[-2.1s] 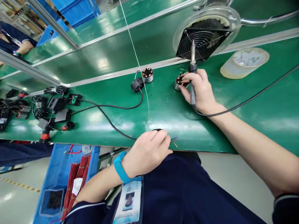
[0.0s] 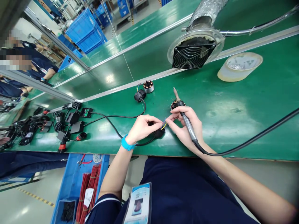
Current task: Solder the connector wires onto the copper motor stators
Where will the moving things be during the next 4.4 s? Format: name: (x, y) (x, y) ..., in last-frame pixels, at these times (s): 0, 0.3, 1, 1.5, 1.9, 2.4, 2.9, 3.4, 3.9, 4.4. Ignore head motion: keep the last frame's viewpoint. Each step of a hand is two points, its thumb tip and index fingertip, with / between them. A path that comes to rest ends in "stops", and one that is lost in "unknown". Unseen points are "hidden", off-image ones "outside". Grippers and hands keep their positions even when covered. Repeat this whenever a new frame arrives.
gray soldering iron: (187, 121) (186, 118) (193, 116) (196, 118) (199, 119) (200, 122) (201, 121) (204, 120) stops
black connector cap with colored wires and cable: (158, 131) (158, 127) (162, 124) (166, 125) (168, 124) (169, 125) (169, 124) (169, 122) (170, 120) (167, 122)
thin silver solder wire: (126, 59) (126, 59) (126, 59) (126, 59) (126, 59) (126, 59) (126, 59) (126, 59) (126, 59) (96, 58)
left hand: (164, 123)/(163, 125) (164, 121)/(162, 118) (164, 116)/(164, 119) (170, 122)/(172, 122) (172, 124)/(173, 122) (169, 126)/(168, 126) (174, 123)/(175, 123) (172, 119)/(173, 121) (172, 118)/(171, 123) (86, 61)/(86, 60)
right hand: (167, 119)/(173, 112) (168, 116)/(173, 110) (172, 114)/(181, 109) (176, 115)/(187, 112) (177, 115)/(190, 112) (178, 118)/(191, 115) (179, 117)/(193, 113) (180, 115)/(194, 112) (182, 113)/(196, 112) (178, 117)/(195, 112)

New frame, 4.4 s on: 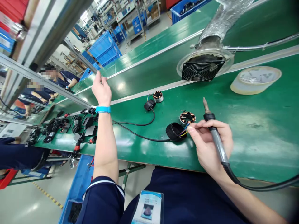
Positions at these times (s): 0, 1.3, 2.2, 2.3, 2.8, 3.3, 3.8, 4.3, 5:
gray soldering iron: (215, 134) (210, 130) (212, 130) (211, 129) (206, 117) (228, 111) (234, 113) (234, 113) (235, 109)
black connector cap with colored wires and cable: (176, 133) (180, 139) (180, 141) (180, 141) (174, 125) (172, 116) stops
thin silver solder wire: (114, 74) (158, 73) stops
left hand: (106, 76)/(106, 76) (183, 132)/(185, 136) (186, 129)/(188, 134) (187, 129)/(189, 135) (185, 117)/(182, 125) (177, 109)/(175, 115) stops
right hand: (187, 128)/(204, 125) (187, 128)/(196, 126) (188, 130)/(196, 126) (190, 128)/(196, 125) (187, 117)/(190, 112) (208, 100)/(202, 97) (209, 104)/(199, 109) (208, 104)/(199, 108) (210, 102)/(202, 107)

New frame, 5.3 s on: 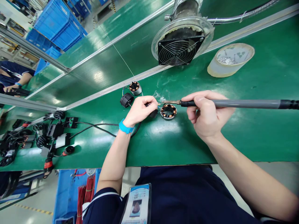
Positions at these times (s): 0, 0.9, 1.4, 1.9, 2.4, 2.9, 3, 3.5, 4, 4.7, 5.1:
gray soldering iron: (222, 103) (190, 105) (175, 109) (182, 106) (179, 108) (183, 109) (194, 108) (218, 115) (217, 113) stops
black connector cap with colored wires and cable: (152, 112) (153, 113) (153, 116) (152, 119) stops
left hand: (156, 105)/(155, 110) (158, 105)/(157, 112) (162, 108)/(158, 116) (163, 111)/(158, 112) (164, 111)/(160, 113) (159, 109)/(157, 111) stops
right hand: (194, 94)/(185, 102) (172, 100)/(168, 92) (165, 107)/(156, 99) (167, 105)/(164, 96) (166, 106)/(161, 99) (166, 105)/(163, 98) (172, 100)/(170, 93) (196, 102)/(182, 111) (192, 100)/(179, 110) stops

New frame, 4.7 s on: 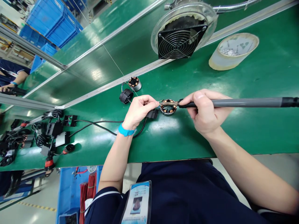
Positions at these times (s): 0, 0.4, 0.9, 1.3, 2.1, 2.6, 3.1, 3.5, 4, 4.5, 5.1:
gray soldering iron: (221, 103) (222, 103) (222, 101) (224, 103) (223, 102) (224, 102) (229, 101) (231, 102) (228, 103) (201, 105) (220, 128)
black connector cap with colored wires and cable: (152, 113) (152, 113) (152, 113) (152, 113) (152, 114) (152, 114) (152, 114) (152, 114) (152, 114) (149, 115) (150, 121)
thin silver solder wire: (113, 60) (113, 60) (113, 60) (113, 60) (113, 60) (113, 60) (113, 60) (113, 60) (113, 60) (113, 60) (107, 64)
left hand: (160, 104)/(157, 106) (160, 104)/(157, 106) (160, 103)/(157, 105) (160, 103)/(157, 105) (161, 104)/(157, 106) (161, 104)/(158, 107) (161, 104)/(157, 106) (162, 104)/(157, 106) (159, 100)/(158, 104) (154, 104)/(154, 102) (152, 118)/(140, 102)
right hand: (194, 91)/(181, 103) (195, 91)/(181, 103) (195, 90)/(180, 102) (196, 92)/(182, 103) (196, 90)/(182, 103) (197, 91)/(182, 102) (202, 91)/(185, 101) (205, 91)/(187, 101) (205, 87)/(186, 97) (186, 91)/(176, 90) (207, 115)/(196, 110)

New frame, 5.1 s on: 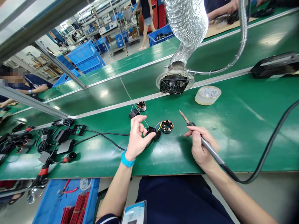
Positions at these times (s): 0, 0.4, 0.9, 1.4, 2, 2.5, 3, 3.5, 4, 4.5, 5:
gray soldering iron: (203, 141) (204, 143) (207, 143) (209, 142) (204, 139) (202, 138) (190, 132) (201, 139) (197, 139) (202, 139) (203, 138)
black connector cap with colored wires and cable: (154, 133) (154, 133) (154, 130) (155, 134) (153, 132) (148, 131) (152, 130) stops
thin silver solder wire: (126, 90) (123, 68) (128, 77) (130, 83) (140, 80) (131, 86) stops
left hand: (156, 130)/(148, 118) (154, 132)/(154, 130) (159, 128)/(156, 127) (155, 130)/(155, 133) (159, 131)/(153, 133) (152, 126)/(151, 125) (160, 123)/(157, 127) stops
right hand: (194, 131)/(187, 127) (193, 133)/(186, 130) (195, 133)/(188, 129) (197, 131)/(189, 128) (193, 130)/(186, 126) (192, 128)/(185, 125) (179, 126)/(176, 120) (187, 131)/(179, 131) (182, 132)/(175, 132) (189, 129)/(180, 130) (189, 129)/(181, 129)

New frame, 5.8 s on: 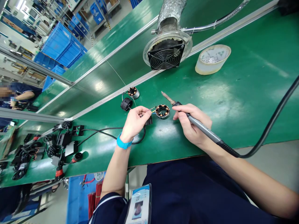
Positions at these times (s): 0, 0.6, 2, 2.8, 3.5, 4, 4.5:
gray soldering iron: (195, 122) (173, 112) (175, 109) (188, 136) (192, 131) (203, 131) (194, 125)
thin silver solder wire: (117, 75) (115, 74) (120, 72) (114, 81) (113, 79) (117, 80) (117, 73)
left hand: (153, 111)/(151, 115) (153, 112)/(150, 115) (152, 113)/(151, 114) (151, 111)/(149, 116) (151, 111)/(148, 116) (133, 108)/(136, 106) (153, 114)/(151, 116)
right hand: (179, 113)/(172, 110) (162, 118)/(160, 100) (162, 113)/(163, 98) (171, 124)/(166, 125) (175, 122)/(170, 122) (185, 119)/(179, 116) (179, 115)/(175, 111)

